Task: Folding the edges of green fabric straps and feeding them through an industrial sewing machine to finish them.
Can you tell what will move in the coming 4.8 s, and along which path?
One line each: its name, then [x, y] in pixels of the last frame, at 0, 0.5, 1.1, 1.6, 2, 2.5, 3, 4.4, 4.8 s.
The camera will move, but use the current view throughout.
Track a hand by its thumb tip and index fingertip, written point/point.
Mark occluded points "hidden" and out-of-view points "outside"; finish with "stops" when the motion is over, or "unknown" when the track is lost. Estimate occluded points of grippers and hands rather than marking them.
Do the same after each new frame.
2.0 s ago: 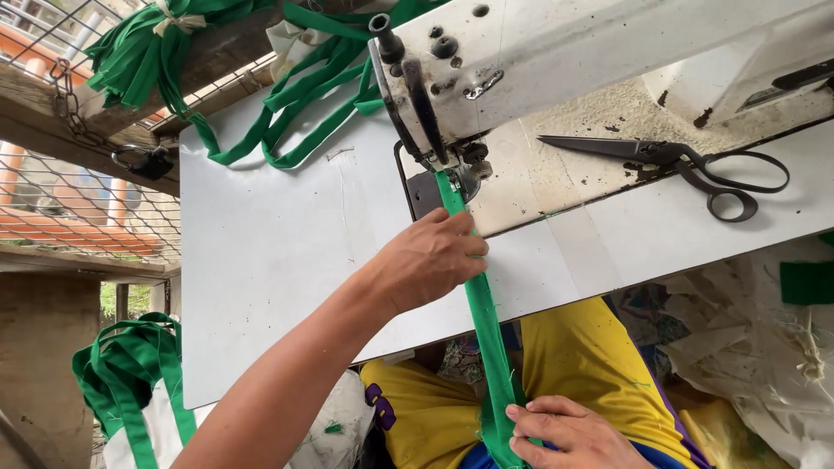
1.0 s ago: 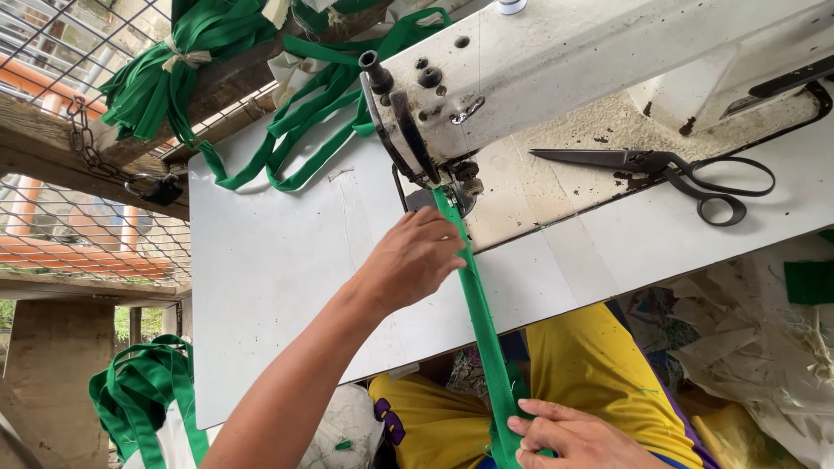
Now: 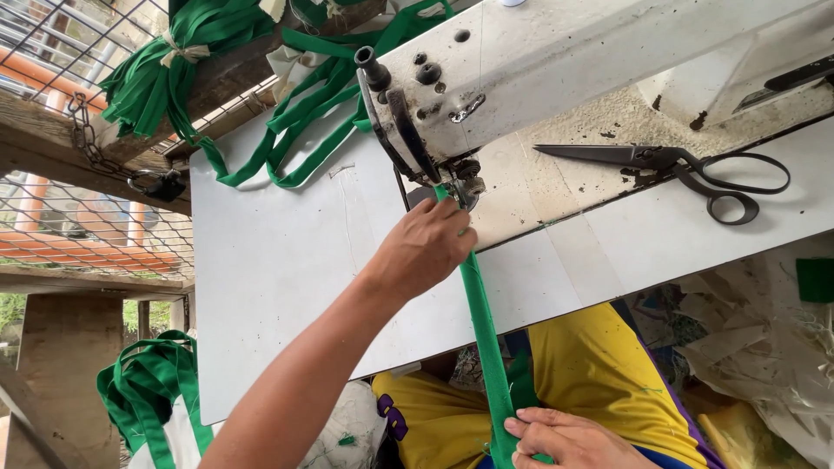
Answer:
long green fabric strap: [483, 326] [482, 326] [483, 328] [483, 324] [485, 333] [474, 311] [474, 310] [459, 263] [457, 257]
left hand: [456, 233]/[449, 246] [470, 277]/[465, 244] [473, 327]/[477, 309] [471, 272]/[466, 244] [479, 302]/[471, 268] [468, 275]/[460, 242] [467, 286]/[456, 256] [463, 277]/[456, 244] [469, 297]/[460, 275]
right hand: outside/[525, 463] [523, 468]/[530, 464] [526, 468]/[526, 461] outside/[528, 463] outside/[514, 460] [515, 442]/[500, 417] [506, 413]/[503, 407] [489, 339]/[482, 337] [494, 344]/[481, 333]

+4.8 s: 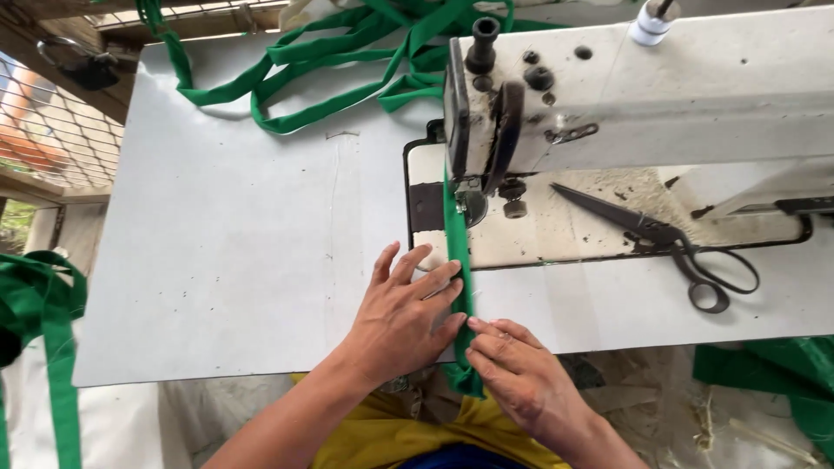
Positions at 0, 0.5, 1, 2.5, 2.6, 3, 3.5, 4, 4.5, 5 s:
long green fabric strap: [460, 267] [455, 264] [456, 242] [455, 254] [459, 270] [451, 340] [472, 373] [469, 378] [463, 376] [450, 375]
left hand: [464, 313]/[456, 286] [458, 308]/[456, 285] [454, 252]/[454, 224] [436, 228]/[439, 219] [431, 270]/[430, 268] [458, 468]/[451, 441] outside outside outside outside
right hand: [477, 368]/[464, 352] [471, 353]/[460, 343] [460, 283]/[460, 277] [471, 414]/[488, 387] [466, 401]/[484, 359] outside/[428, 453] [512, 465]/[480, 452] [499, 446]/[506, 397] [469, 458]/[482, 458] [467, 391]/[465, 353]

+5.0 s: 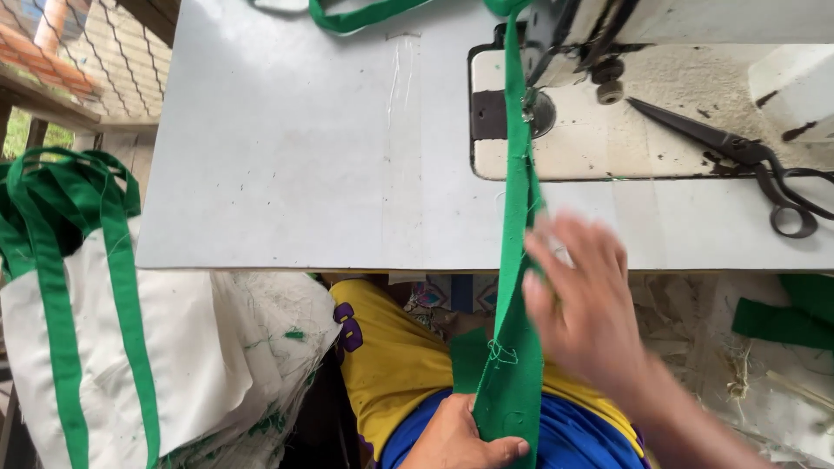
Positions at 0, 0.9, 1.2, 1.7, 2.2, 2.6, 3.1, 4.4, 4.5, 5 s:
long green fabric strap: [516, 261] [517, 259] [514, 256] [519, 260] [518, 287] [535, 290] [523, 284] [544, 276] [543, 277] [534, 274]
left hand: [524, 441]/[510, 435] [507, 454]/[516, 403] [510, 458]/[519, 408] [516, 461]/[516, 410] [521, 466]/[528, 442] outside/[536, 465] [535, 457]/[535, 449] [514, 400]/[504, 416] [512, 402]/[501, 417] [496, 388]/[484, 417]
right hand: [525, 288]/[526, 252] [586, 232]/[575, 196] [538, 243]/[530, 210] [530, 286]/[529, 250] [535, 402]/[522, 397] [549, 385]/[520, 400] [527, 401]/[528, 412] [531, 403]/[540, 421] stops

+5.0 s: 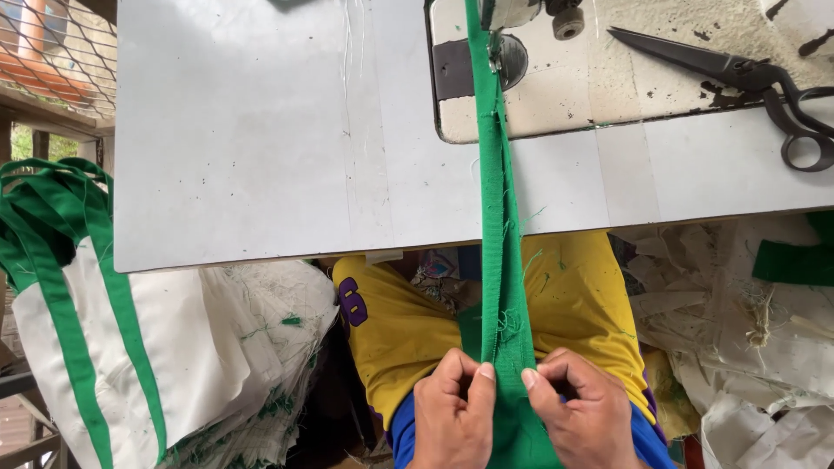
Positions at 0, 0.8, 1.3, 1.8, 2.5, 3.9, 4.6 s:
long green fabric strap: [502, 248] [494, 253] [492, 247] [493, 250] [484, 256] [492, 245] [502, 242]
left hand: [487, 365]/[475, 396] [494, 387]/[483, 400] [496, 390]/[475, 410] [491, 396]/[488, 376] [472, 389]/[470, 377] [502, 191]/[470, 210] [503, 181]/[481, 202]
right hand: [527, 373]/[540, 393] [508, 388]/[508, 379] [504, 390]/[519, 401] [502, 391]/[514, 402] [504, 415]/[484, 385] [503, 363]/[491, 363] [507, 369]/[517, 374]

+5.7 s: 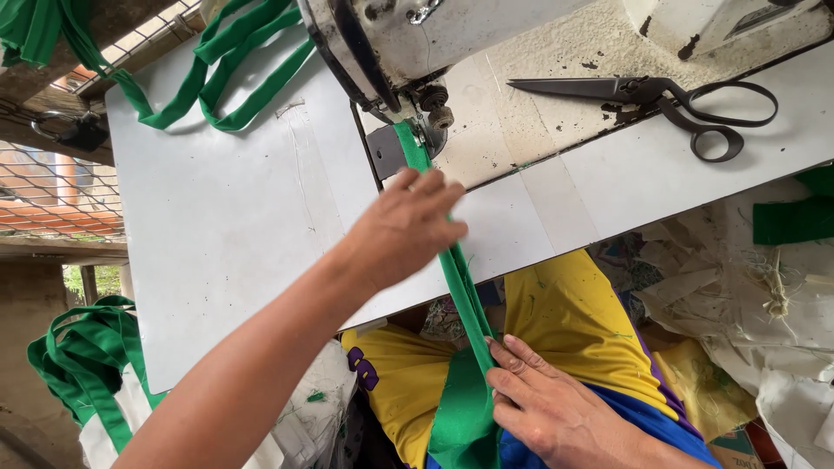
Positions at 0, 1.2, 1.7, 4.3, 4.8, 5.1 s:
long green fabric strap: [461, 287] [468, 291] [473, 293] [462, 275] [461, 268] [462, 267]
left hand: [438, 240]/[445, 237] [468, 277]/[452, 291] [479, 269]/[453, 287] [481, 241]/[467, 253] [442, 207]/[430, 215] [447, 199]/[427, 216]

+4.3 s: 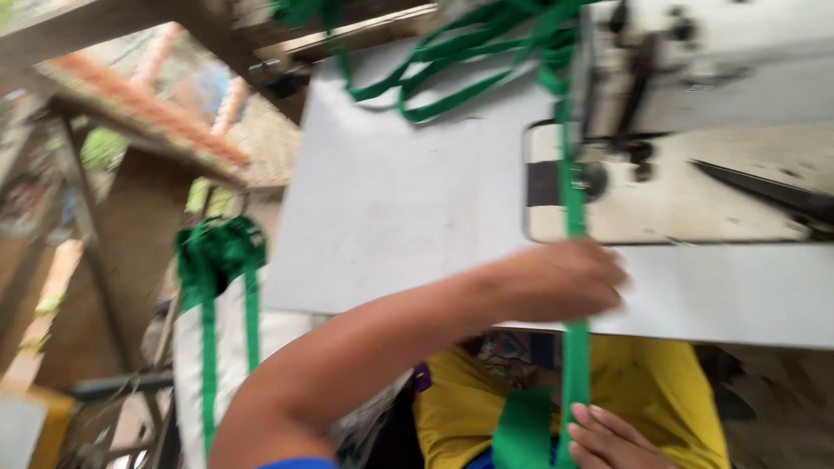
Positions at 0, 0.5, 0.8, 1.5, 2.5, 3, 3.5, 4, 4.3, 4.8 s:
long green fabric strap: [576, 326] [569, 318] [570, 318] [571, 313] [571, 318] [572, 317] [575, 316] [576, 320] [571, 300] [572, 307]
left hand: [608, 301]/[588, 307] [577, 257]/[562, 260] [587, 252]/[562, 260] [576, 254]/[573, 238] [582, 235]/[552, 249] [580, 236]/[572, 246] [579, 265]/[579, 244] [579, 292]/[577, 255] [573, 258]/[572, 224] [576, 302]/[572, 274]

